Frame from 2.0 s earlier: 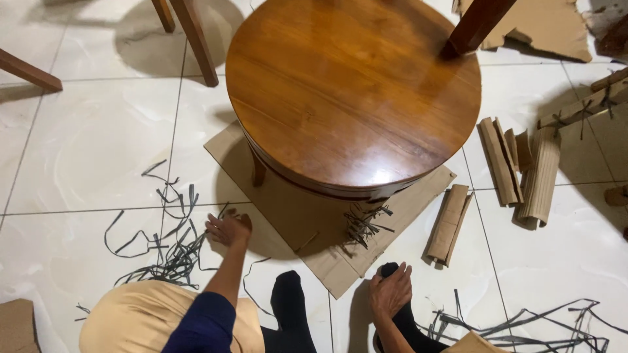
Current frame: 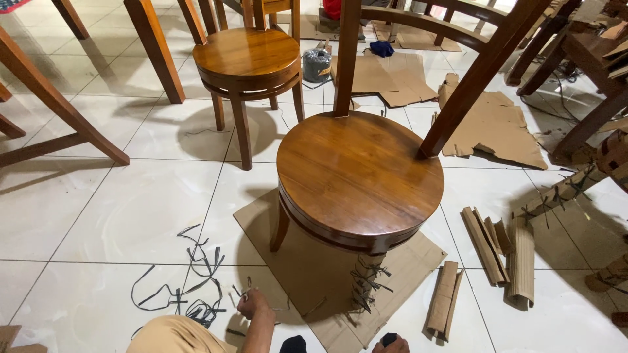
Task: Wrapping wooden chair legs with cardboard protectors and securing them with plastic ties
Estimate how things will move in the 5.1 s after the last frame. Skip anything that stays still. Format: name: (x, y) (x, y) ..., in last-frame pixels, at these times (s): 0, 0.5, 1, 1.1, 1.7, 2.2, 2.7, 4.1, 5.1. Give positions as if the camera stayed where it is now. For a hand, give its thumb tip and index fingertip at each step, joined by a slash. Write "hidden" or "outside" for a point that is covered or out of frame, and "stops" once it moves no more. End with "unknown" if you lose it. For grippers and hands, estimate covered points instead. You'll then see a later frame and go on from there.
round-seat wooden chair: (359, 176) (359, 176) (359, 176) (359, 176) (359, 176) (359, 176) (359, 176) (359, 176) (334, 168)
black plastic tie: (247, 286) (252, 284) (261, 287) (274, 290) (329, 324) (334, 322) (351, 329) (414, 276) hidden
black plastic tie: hidden (238, 326) (243, 312) (246, 305) hidden hidden hidden hidden hidden
left hand: (251, 292)/(250, 294) (258, 291)/(262, 291) (271, 294)/(277, 292) (289, 300)/(292, 304) (331, 322)/(330, 332) (325, 313)/(325, 322) (354, 328)/(360, 349) (311, 216)/(302, 214) (279, 176)/(284, 178)

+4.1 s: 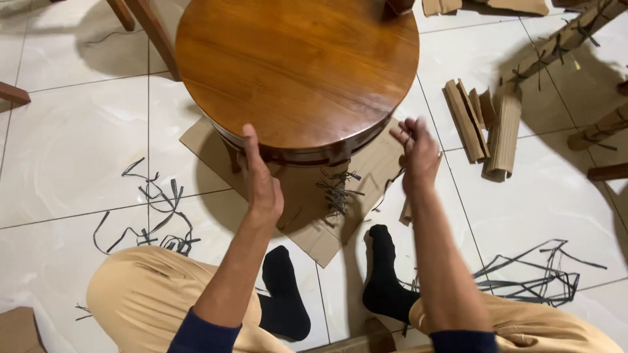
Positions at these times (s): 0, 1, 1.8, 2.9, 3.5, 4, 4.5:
round-seat wooden chair: (297, 61) (278, 57) (268, 62) (268, 62) (278, 64) (288, 82) (290, 66)
flat cardboard sheet: (304, 186) (302, 182) (292, 183) (292, 183) (292, 183) (290, 205) (291, 199)
black plastic tie: (394, 178) hidden (354, 207) (344, 201) hidden hidden hidden
left hand: (251, 136)/(246, 132) (193, 84)/(206, 85) (218, 195)/(219, 199) (273, 196)/(274, 192) (269, 138)/(258, 144) (253, 172)/(258, 161) (240, 135)/(245, 141)
right hand: (422, 120)/(405, 125) (336, 113)/(334, 137) (349, 222)/(344, 220) (354, 194)/(350, 198) (384, 102)/(382, 108) (384, 144)/(384, 147) (359, 142)/(355, 142)

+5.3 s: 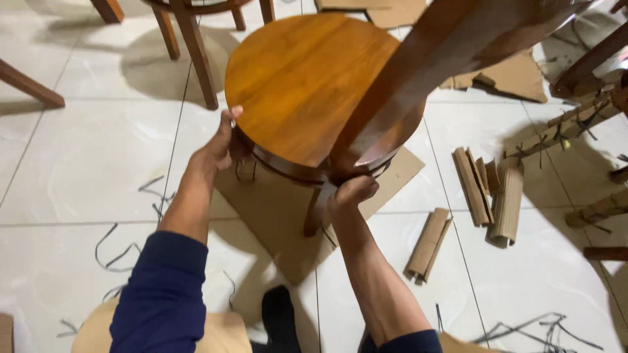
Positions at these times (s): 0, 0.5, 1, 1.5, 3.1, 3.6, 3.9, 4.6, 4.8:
black plastic tie: hidden (373, 251) (369, 253) (372, 262) hidden hidden (351, 277) (361, 262) (365, 266)
black plastic tie: hidden (352, 250) (333, 273) (335, 282) hidden hidden hidden hidden (346, 289)
left hand: (235, 105)/(258, 117) (282, 258)/(274, 255) (306, 291)/(303, 286) (307, 294)/(306, 288) outside outside outside outside outside
right hand: (373, 175)/(368, 174) (367, 267)/(363, 273) (352, 292)/(350, 290) (352, 304)/(352, 298) outside/(380, 342) (288, 329)/(310, 311) (313, 307)/(328, 297) (318, 276)/(319, 261) (296, 256)/(287, 248)

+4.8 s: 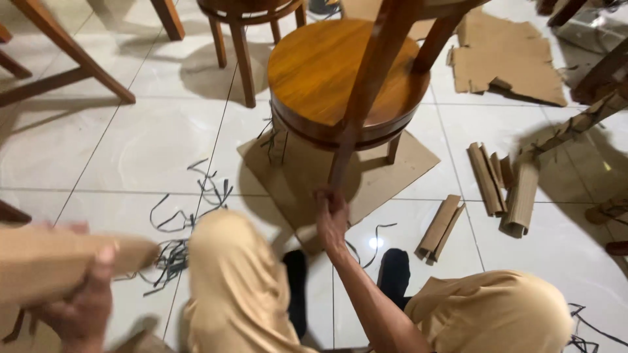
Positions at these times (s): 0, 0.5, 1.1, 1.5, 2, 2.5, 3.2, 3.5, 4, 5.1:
cardboard sleeve with blue lining: (64, 265) (346, 161) (342, 181) (339, 171) (343, 179) (349, 170) (347, 174) (351, 168) (350, 164) (341, 172)
black plastic tie: (377, 240) (377, 240) (377, 240) (377, 240) (377, 240) (377, 240) (377, 240) (388, 220) (391, 211) (350, 165)
left hand: (108, 249)/(42, 233) (341, 197)/(341, 168) (342, 201)/(334, 185) (317, 176)/(307, 179) (345, 183)/(336, 177) (351, 177)/(353, 175) (356, 178)/(347, 166) (357, 173)/(351, 163) (359, 173)/(355, 166) (317, 185)/(329, 176)
right hand: (321, 198)/(314, 191) (345, 170)/(352, 151) (353, 193)/(353, 185) (359, 169)/(368, 164) (353, 172)/(355, 174) (348, 171)/(357, 161) (369, 179)/(366, 177) (383, 230)/(390, 233) (387, 218)/(387, 219) (345, 163)/(348, 158)

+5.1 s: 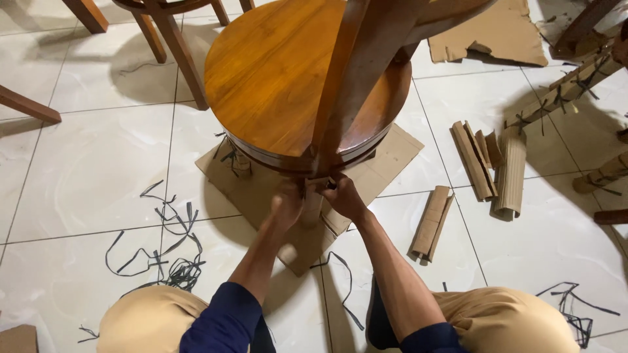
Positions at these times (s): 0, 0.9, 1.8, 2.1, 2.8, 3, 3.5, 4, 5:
black plastic tie: (324, 186) (318, 191) (315, 203) (312, 207) (309, 203) (310, 205) (340, 196) (347, 184) (329, 191)
left hand: (290, 200)/(302, 186) (290, 171)/(299, 170) (313, 199)/(304, 192) (306, 190)/(303, 193) (314, 211)/(317, 215) (315, 219)/(320, 224) (300, 208)/(303, 209) (332, 196)/(308, 178) (317, 200)/(316, 190)
right hand: (317, 188)/(320, 180) (317, 191)/(321, 188) (329, 204)/(324, 194) (327, 204)/(323, 198) (317, 200)/(316, 198) (314, 202)/(314, 199) (318, 204)/(318, 203) (350, 194)/(351, 187) (324, 195)/(331, 183)

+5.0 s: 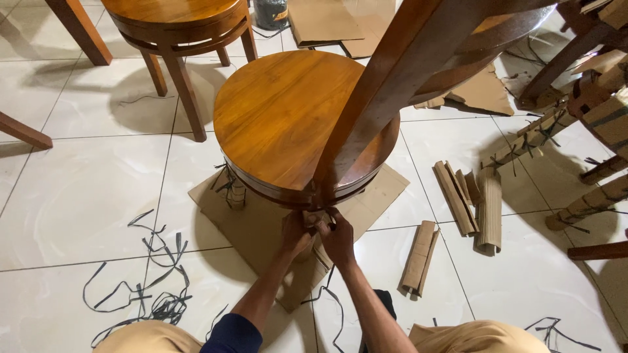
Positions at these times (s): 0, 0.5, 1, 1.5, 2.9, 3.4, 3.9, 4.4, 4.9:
black plastic tie: (325, 218) (322, 214) (320, 210) (314, 210) hidden (333, 227) (311, 216) (310, 223) (300, 230)
left hand: (312, 227)/(311, 218) (320, 222)/(309, 214) (315, 223)/(306, 220) (309, 219)/(306, 213) (318, 221)/(312, 217) (299, 201)/(303, 198) (279, 203)/(284, 204) (283, 220)/(298, 219) (282, 230)/(297, 229)
right hand: (319, 223)/(325, 211) (371, 263)/(365, 273) (331, 210)/(326, 207) (307, 218)/(310, 214) (332, 201)/(331, 185) (327, 189)/(324, 183) (332, 211)/(329, 209) (329, 230)/(328, 217) (321, 236)/(317, 225)

